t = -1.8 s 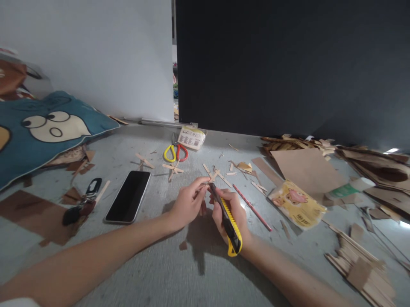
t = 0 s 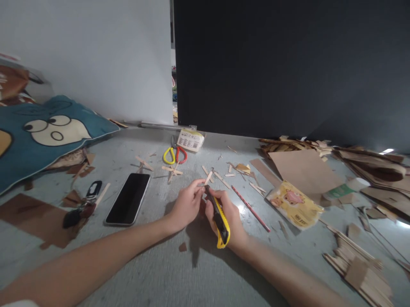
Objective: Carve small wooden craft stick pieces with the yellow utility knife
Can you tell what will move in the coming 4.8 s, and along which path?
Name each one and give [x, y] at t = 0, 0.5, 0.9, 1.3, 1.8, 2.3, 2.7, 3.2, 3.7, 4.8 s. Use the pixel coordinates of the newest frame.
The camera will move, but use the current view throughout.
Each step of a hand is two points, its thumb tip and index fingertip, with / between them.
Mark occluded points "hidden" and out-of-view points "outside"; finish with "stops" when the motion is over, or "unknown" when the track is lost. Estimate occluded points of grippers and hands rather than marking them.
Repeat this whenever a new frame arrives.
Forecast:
yellow and black utility knife: [220, 219] [220, 219] [228, 216] [219, 218] [217, 217] [219, 214] [219, 216] [218, 217] [215, 214] hidden
small wooden craft stick piece: [208, 178] [209, 177] [212, 179] [207, 177] [207, 176] [208, 175] [209, 175] [208, 174] [211, 177] [226, 196]
left hand: [205, 188]/[209, 184] [206, 188]/[210, 183] [209, 188]/[212, 185] [207, 185]/[208, 187] [206, 186]/[206, 188] [206, 185]/[205, 186] [207, 184]/[204, 185] [206, 182]/[203, 181] [203, 188]/[206, 181] [211, 204]/[217, 200]
right hand: [209, 201]/[209, 196] [209, 201]/[209, 196] [213, 197]/[213, 196] [209, 203]/[202, 196] [207, 202]/[204, 199] [207, 202]/[207, 199] [208, 202]/[207, 199] [207, 206]/[204, 197] [213, 200]/[210, 191] [224, 194]/[215, 196]

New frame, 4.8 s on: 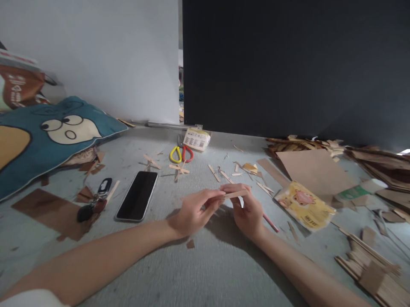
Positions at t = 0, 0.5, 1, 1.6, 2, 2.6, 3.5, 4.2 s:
yellow and black utility knife: hidden [226, 210] [228, 214] [228, 217] [229, 219] [230, 220] [222, 220] [224, 219]
small wooden craft stick piece: [234, 194] [214, 178] [214, 172] [217, 174] [218, 176] [220, 179] [215, 180] [215, 179]
left hand: [219, 202]/[225, 198] [211, 181]/[211, 188] [213, 182]/[215, 179] [215, 184]/[215, 183] [214, 185]/[216, 186] [213, 183]/[216, 189] [213, 182]/[208, 191] [214, 181]/[207, 190]
right hand: [232, 192]/[223, 194] [218, 194]/[214, 189] [220, 191]/[216, 189] [219, 193]/[213, 198] [218, 193]/[219, 205] [217, 191]/[218, 205] [213, 192]/[207, 202] [215, 191]/[210, 203]

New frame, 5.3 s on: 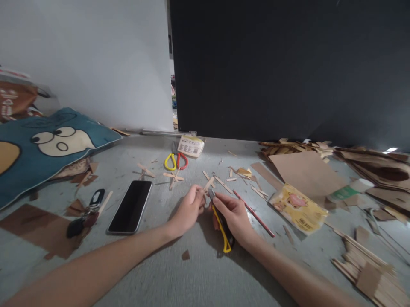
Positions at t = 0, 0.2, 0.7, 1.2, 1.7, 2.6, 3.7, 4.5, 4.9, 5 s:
yellow and black utility knife: [222, 223] [220, 228] [219, 230] [218, 231] [224, 229] [225, 228] [221, 231] [221, 233] [221, 228] [222, 228]
left hand: [207, 187]/[205, 195] [205, 192]/[205, 193] [206, 193]/[205, 197] [207, 196]/[206, 201] [208, 192]/[206, 201] [212, 189]/[207, 198] [209, 193]/[208, 197] [210, 194]/[208, 201] [212, 191]/[210, 199] [212, 191]/[210, 198]
right hand: [211, 198]/[207, 206] [210, 201]/[208, 204] [209, 203]/[206, 202] [208, 203]/[205, 203] [212, 200]/[212, 215] [216, 198]/[207, 210] [212, 202]/[208, 212] stops

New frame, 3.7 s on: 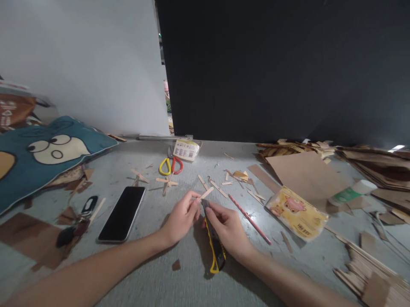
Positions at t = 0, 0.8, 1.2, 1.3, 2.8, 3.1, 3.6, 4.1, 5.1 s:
yellow and black utility knife: [213, 240] [213, 241] [213, 237] [214, 237] [216, 239] [217, 233] [224, 209] [213, 207] [215, 228]
small wooden craft stick piece: [206, 193] [207, 193] [207, 191] [206, 191] [205, 192] [205, 194] [206, 191] [203, 187] [197, 187]
left hand: [202, 199]/[202, 203] [202, 200]/[202, 207] [204, 197]/[204, 205] [203, 197]/[203, 204] [200, 197]/[201, 203] [198, 197]/[199, 202] [202, 198]/[201, 206] [202, 199]/[200, 198] [200, 198]/[203, 193]
right hand: [204, 208]/[200, 219] [204, 209]/[202, 222] [206, 206]/[202, 219] [206, 206]/[202, 219] [206, 208]/[201, 216] [209, 208]/[207, 215] [219, 208]/[211, 197] [210, 212]/[203, 197] [212, 214]/[205, 198]

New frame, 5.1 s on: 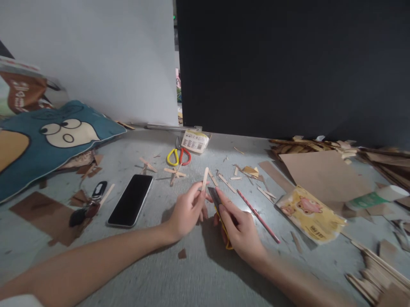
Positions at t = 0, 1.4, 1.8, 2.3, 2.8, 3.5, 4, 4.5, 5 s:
yellow and black utility knife: [222, 221] [221, 215] [221, 216] [222, 216] [227, 209] [238, 216] [249, 204] [245, 200] [239, 203]
small wooden craft stick piece: [205, 179] [211, 179] [208, 180] [209, 178] [210, 186] [210, 187] [206, 200] [210, 203] [210, 201]
left hand: [209, 190]/[210, 185] [206, 195]/[211, 184] [208, 194]/[213, 185] [209, 189]/[213, 187] [207, 187]/[210, 186] [209, 194]/[206, 194] [203, 198]/[206, 189] [211, 210]/[214, 196] [214, 213]/[215, 197]
right hand: [220, 207]/[212, 190] [217, 211]/[211, 192] [217, 209]/[210, 193] [217, 204]/[211, 190] [225, 201]/[218, 187] [221, 204]/[231, 202] [233, 188]/[237, 182] [228, 192]/[224, 189] [221, 197]/[217, 200]

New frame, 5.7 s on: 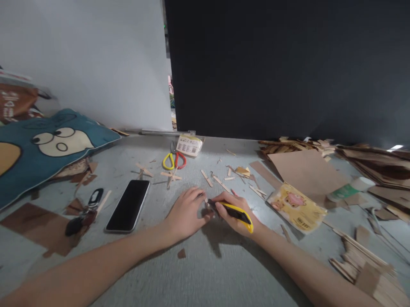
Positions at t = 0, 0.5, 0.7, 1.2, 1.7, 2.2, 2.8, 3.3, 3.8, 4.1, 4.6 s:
yellow and black utility knife: [234, 213] [231, 210] [234, 201] [232, 197] [236, 214] [232, 219] [235, 217] [233, 220] [235, 202] [237, 200] [238, 210]
right hand: [215, 203]/[213, 207] [213, 200]/[217, 210] [216, 194]/[217, 203] [219, 192]/[218, 195] [217, 201]/[215, 208] [216, 204]/[214, 211] [217, 203]/[214, 210] [215, 205]/[216, 213] [219, 193]/[218, 201] [222, 194]/[219, 197] [219, 196]/[218, 205]

